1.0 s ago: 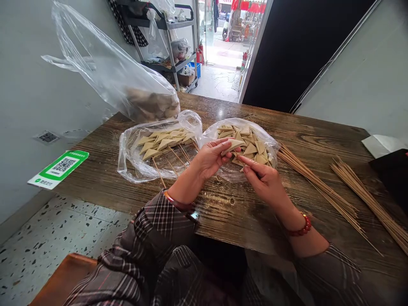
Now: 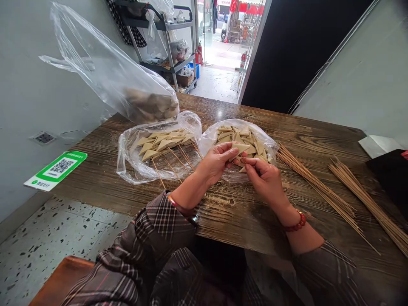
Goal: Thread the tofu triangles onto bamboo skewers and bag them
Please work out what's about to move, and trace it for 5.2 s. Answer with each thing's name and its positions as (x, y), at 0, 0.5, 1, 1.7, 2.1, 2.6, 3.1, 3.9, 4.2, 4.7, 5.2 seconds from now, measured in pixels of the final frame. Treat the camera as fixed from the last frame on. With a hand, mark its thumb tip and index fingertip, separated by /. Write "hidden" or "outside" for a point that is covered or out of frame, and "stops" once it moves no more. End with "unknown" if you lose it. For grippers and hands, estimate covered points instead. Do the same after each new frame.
bamboo skewer: (243, 163) (241, 163) (239, 164) (242, 163) (242, 163) (246, 161) (260, 147) (257, 149) (249, 157) (247, 161) (243, 166)
tofu triangle: (241, 149) (240, 150) (239, 150) (241, 153) (242, 152) (247, 154) (260, 145) (256, 147) (247, 153) (243, 156) (240, 160)
left hand: (243, 149)/(245, 148) (241, 144)/(248, 145) (237, 140)/(242, 147) (243, 145)/(248, 152) (242, 145)/(247, 151) (246, 148)/(251, 150) (221, 147)/(223, 144) (224, 139)/(225, 140) (229, 141)/(226, 135) (225, 137)/(220, 134) (220, 134)/(219, 132)
right hand: (246, 165)/(240, 163) (242, 167)/(238, 167) (242, 168)/(236, 168) (242, 167)/(236, 168) (240, 166)/(235, 167) (244, 164)/(240, 166) (262, 154)/(256, 153) (260, 156)/(253, 156) (252, 162)/(246, 163) (248, 165)/(243, 165) (245, 169)/(239, 170)

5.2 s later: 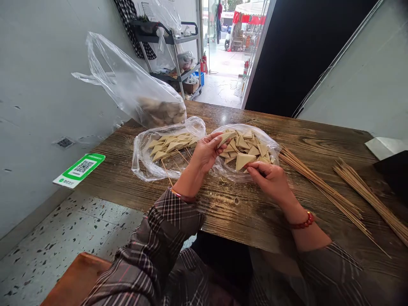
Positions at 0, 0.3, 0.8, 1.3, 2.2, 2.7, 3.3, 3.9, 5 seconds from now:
tofu triangle: (225, 138) (226, 138) (227, 139) (229, 139) (232, 142) (234, 143) (237, 146) stops
left hand: (224, 136)/(224, 135) (225, 136)/(224, 135) (227, 137)/(226, 135) (231, 141)/(227, 138) (232, 138)/(236, 141) (235, 138)/(238, 143) (237, 141)/(242, 144) (235, 139)/(241, 145) (238, 143)/(243, 145)

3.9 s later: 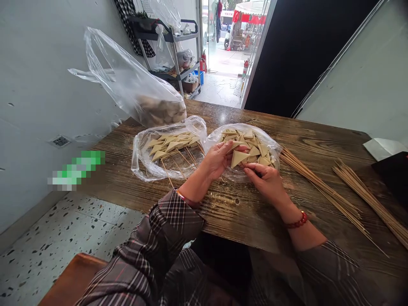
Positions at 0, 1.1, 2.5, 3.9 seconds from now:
bamboo skewer: (243, 164) (243, 164) (249, 162) (257, 153)
tofu triangle: (238, 158) (239, 158) (247, 156) (257, 150)
tofu triangle: (237, 145) (239, 146) (240, 146) (253, 139)
left hand: (236, 139)/(242, 145) (239, 143)/(244, 145) (224, 135)/(236, 137) (235, 148)/(235, 136)
right hand: (245, 170)/(240, 168) (245, 169)/(240, 167) (251, 166)/(248, 166) (260, 158)/(254, 160)

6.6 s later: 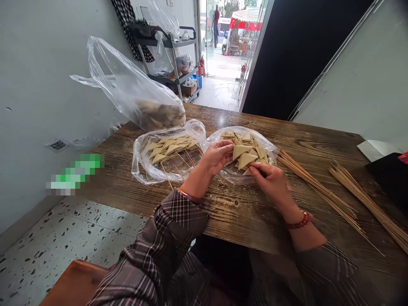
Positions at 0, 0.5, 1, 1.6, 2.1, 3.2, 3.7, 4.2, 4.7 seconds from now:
left hand: (235, 146)/(232, 145) (223, 141)/(220, 135) (221, 141)/(218, 135) (222, 140)/(219, 134) (226, 141)/(222, 134) (229, 137)/(232, 140) (232, 139)/(236, 140) (235, 141)/(241, 145) (235, 142)/(242, 146)

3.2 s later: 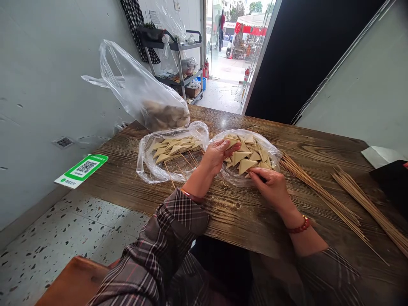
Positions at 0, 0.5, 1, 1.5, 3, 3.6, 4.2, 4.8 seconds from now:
bamboo skewer: (249, 170) (249, 170) (249, 170) (248, 169) (246, 168) (247, 168) (254, 166) (192, 159)
tofu triangle: (246, 165) (246, 165) (246, 164) (246, 164) (243, 162) (245, 162) (251, 160) (194, 157)
tofu triangle: (239, 157) (239, 156) (240, 156) (241, 156) (238, 153) (240, 155) (247, 151) (188, 152)
tofu triangle: (233, 143) (235, 145) (237, 146) (238, 147) (236, 145) (238, 146) (243, 142) (182, 147)
left hand: (232, 139)/(235, 142) (236, 141)/(240, 143) (239, 143)/(244, 148) (239, 144)/(246, 148) (237, 141)/(243, 141) (239, 143)/(245, 144) (229, 141)/(236, 143) unknown
right hand: (251, 173)/(246, 174) (251, 173)/(246, 174) (250, 172)/(247, 174) (250, 172)/(247, 174) (248, 172)/(244, 172) (248, 172)/(244, 172) (255, 169)/(251, 167) (199, 164)/(198, 165)

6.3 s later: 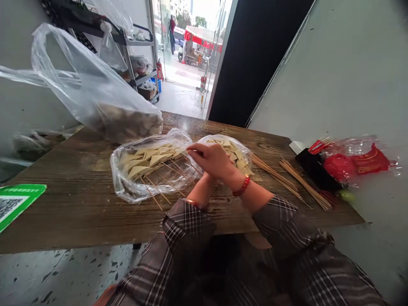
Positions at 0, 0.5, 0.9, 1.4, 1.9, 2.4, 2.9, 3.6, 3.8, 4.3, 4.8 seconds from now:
bundle of bamboo skewers: (276, 176) (276, 176) (276, 176) (276, 176) (276, 176) (276, 176) (276, 176) (272, 166) (272, 167) (281, 172) (281, 172)
bamboo skewer: hidden hidden hidden (262, 161) (272, 152) (276, 151) (274, 168) (300, 174) (299, 174) (268, 169) (261, 168)
right hand: (189, 151)/(187, 153) (256, 159)/(255, 156) (260, 159)/(257, 160) (260, 158)/(257, 159) (272, 151)/(267, 150) (277, 150)/(270, 145) (251, 158)/(247, 155) (272, 167)/(269, 164) (274, 166)/(270, 163) (242, 169)/(244, 162) (242, 171)/(242, 165)

